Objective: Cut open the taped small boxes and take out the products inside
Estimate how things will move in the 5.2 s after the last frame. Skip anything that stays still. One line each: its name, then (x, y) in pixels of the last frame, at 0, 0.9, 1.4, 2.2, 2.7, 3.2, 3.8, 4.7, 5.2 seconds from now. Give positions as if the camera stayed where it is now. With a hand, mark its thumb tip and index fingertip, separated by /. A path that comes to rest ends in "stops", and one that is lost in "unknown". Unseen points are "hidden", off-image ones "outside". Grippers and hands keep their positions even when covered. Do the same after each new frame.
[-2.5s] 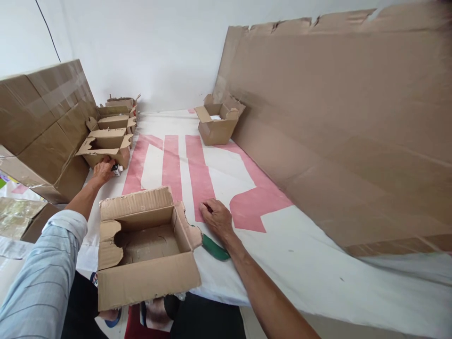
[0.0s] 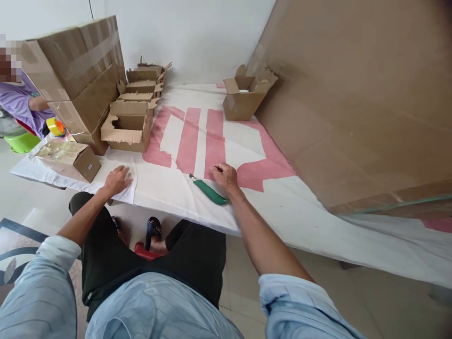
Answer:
green utility knife: (210, 191) (215, 181) (204, 186) (203, 183) (204, 182) (208, 195) stops
small cardboard box with yellowish tape: (68, 159) (68, 159) (68, 159) (106, 174) (139, 182) stops
left hand: (129, 178)/(129, 172) (119, 195)/(121, 193) (74, 174)/(70, 168) (92, 172)/(79, 163) (110, 181)/(111, 174) (107, 184)/(109, 176) (107, 181)/(108, 176) (112, 174)/(108, 178) (110, 175)/(106, 181)
right hand: (211, 168)/(211, 172) (210, 182)/(210, 183) (205, 188)/(206, 183) (204, 185)/(205, 182) (205, 184)/(206, 179) (170, 165)/(170, 155) (161, 170)/(160, 157) stops

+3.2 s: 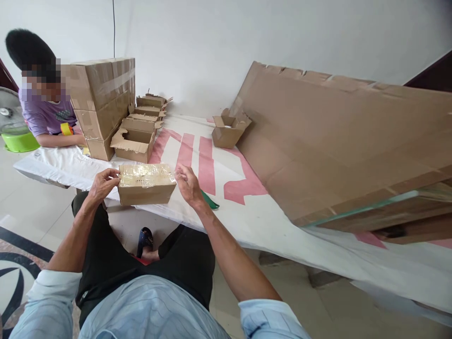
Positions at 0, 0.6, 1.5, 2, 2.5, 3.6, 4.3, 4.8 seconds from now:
left hand: (119, 180)/(120, 175) (119, 178)/(120, 175) (124, 173)/(119, 177) (122, 174)/(117, 179) (123, 171)/(117, 177) (121, 181)/(117, 185) (127, 184)/(131, 177) (125, 188)/(132, 177)
right hand: (175, 171)/(174, 164) (166, 176)/(165, 165) (165, 177)/(166, 164) (165, 178)/(166, 164) (165, 177)/(167, 163) (167, 179)/(167, 164) (163, 177)/(167, 163) (200, 195)/(202, 192)

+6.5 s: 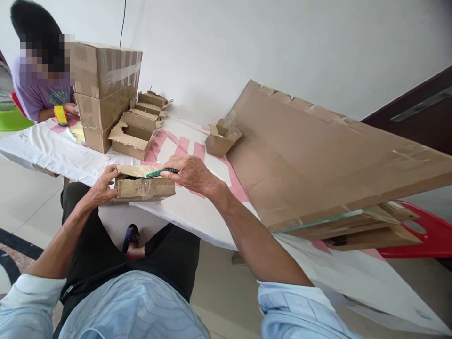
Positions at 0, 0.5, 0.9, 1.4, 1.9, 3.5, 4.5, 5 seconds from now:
green utility knife: (161, 172) (174, 172) (178, 171) (203, 169) (179, 174) (214, 176) (202, 202) (202, 202)
right hand: (161, 172)/(164, 176) (172, 171)/(173, 176) (177, 170)/(177, 174) (198, 170)/(192, 171) (176, 174)/(171, 175) (209, 179)/(205, 177) (159, 190)/(165, 172) (161, 183)/(164, 166)

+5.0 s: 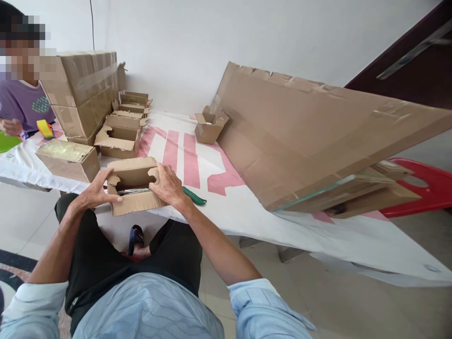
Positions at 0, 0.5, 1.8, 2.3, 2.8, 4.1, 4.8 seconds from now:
small cardboard box with yellowish tape: (136, 186) (140, 186) (141, 186) (143, 185) (145, 190) (153, 187) (153, 187)
white Super Meal packets: (134, 191) (134, 191) (136, 190) (141, 185) (152, 172) (147, 164) (153, 151)
left hand: (122, 197)/(116, 168) (115, 185)/(114, 172) (126, 188)/(121, 195) (122, 182)/(117, 188) (127, 186)/(124, 182) (134, 166)/(132, 147) (137, 165)/(123, 137)
right hand: (152, 183)/(153, 166) (171, 174)/(168, 161) (149, 188)/(149, 194) (151, 180)/(151, 187) (161, 162)/(164, 170) (143, 184)/(139, 178) (166, 155)/(167, 149)

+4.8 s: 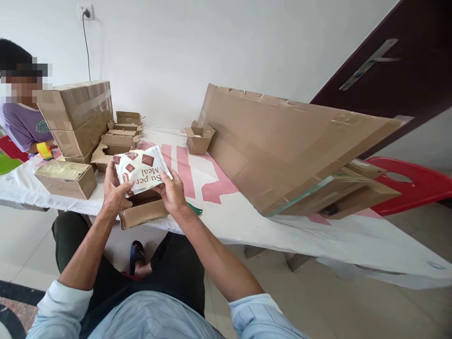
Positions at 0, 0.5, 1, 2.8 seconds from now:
white Super Meal packets: (143, 169) (144, 190) (138, 158) (138, 137)
left hand: (132, 181)/(118, 156) (135, 178)/(132, 175) (128, 168)/(122, 163) (128, 149)/(124, 143)
right hand: (159, 170)/(160, 165) (150, 168)/(149, 162) (148, 163)/(149, 162) (156, 139)/(151, 137)

